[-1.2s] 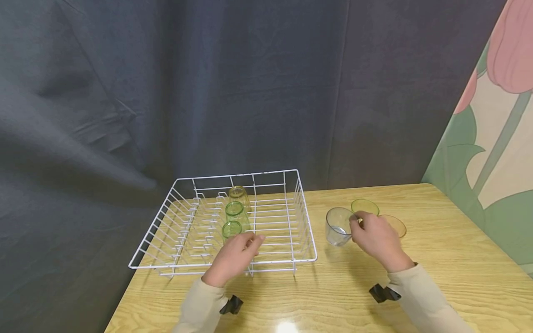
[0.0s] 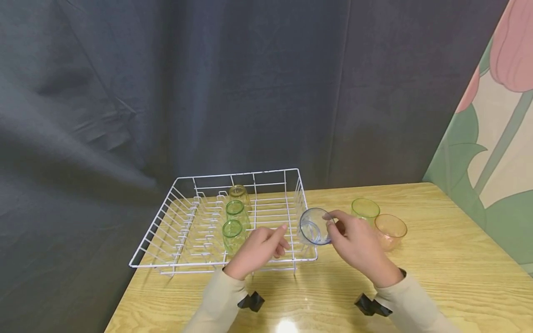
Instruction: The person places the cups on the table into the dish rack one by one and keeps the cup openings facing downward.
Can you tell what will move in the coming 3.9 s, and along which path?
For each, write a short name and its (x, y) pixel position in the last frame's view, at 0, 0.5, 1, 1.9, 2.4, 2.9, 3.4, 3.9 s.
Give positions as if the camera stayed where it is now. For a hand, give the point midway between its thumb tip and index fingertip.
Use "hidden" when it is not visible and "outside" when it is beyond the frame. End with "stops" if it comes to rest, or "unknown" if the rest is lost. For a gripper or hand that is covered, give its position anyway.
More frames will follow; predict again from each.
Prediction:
clear blue-gray cup: (316, 227) (304, 235) (297, 238) (290, 234) (283, 219) (270, 197) (268, 197) hidden
left hand: (293, 238) (294, 237) (290, 232) (292, 225) (285, 213) (276, 197) (275, 196) unknown
right hand: (332, 221) (320, 227) (313, 230) (307, 235) (313, 231) (316, 233) (317, 235) unknown

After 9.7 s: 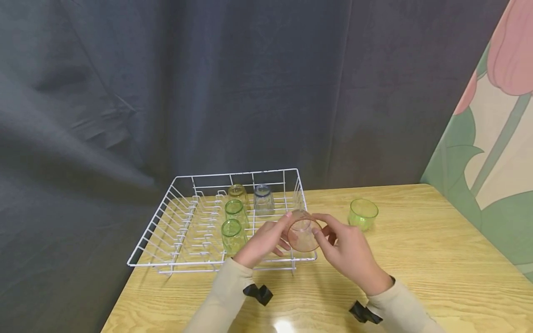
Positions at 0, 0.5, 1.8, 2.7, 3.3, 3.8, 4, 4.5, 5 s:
translucent orange-pink cup: (303, 231) (295, 228) (265, 209) (263, 215) stops
left hand: (299, 228) (295, 225) (273, 209) (269, 216) (271, 212) (276, 224) (279, 236) (280, 246) (278, 251)
right hand: (318, 225) (312, 230) (325, 233) (325, 235) (334, 228) (358, 213) (366, 209) (379, 205) (379, 209)

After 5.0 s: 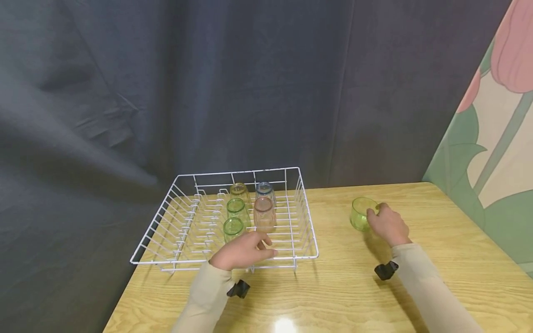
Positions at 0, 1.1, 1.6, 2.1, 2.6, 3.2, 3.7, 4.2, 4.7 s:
translucent green cup: (363, 213) (361, 211) (350, 204) (323, 220) (311, 229) (302, 230) (299, 229) (295, 228) (281, 225)
left hand: (280, 250) (286, 249) (293, 238) (305, 235) (303, 230) (298, 223) (299, 219) (297, 218) (285, 219)
right hand: (381, 208) (379, 205) (368, 199) (339, 210) (325, 219) (315, 225) (312, 229) (311, 232) (318, 229)

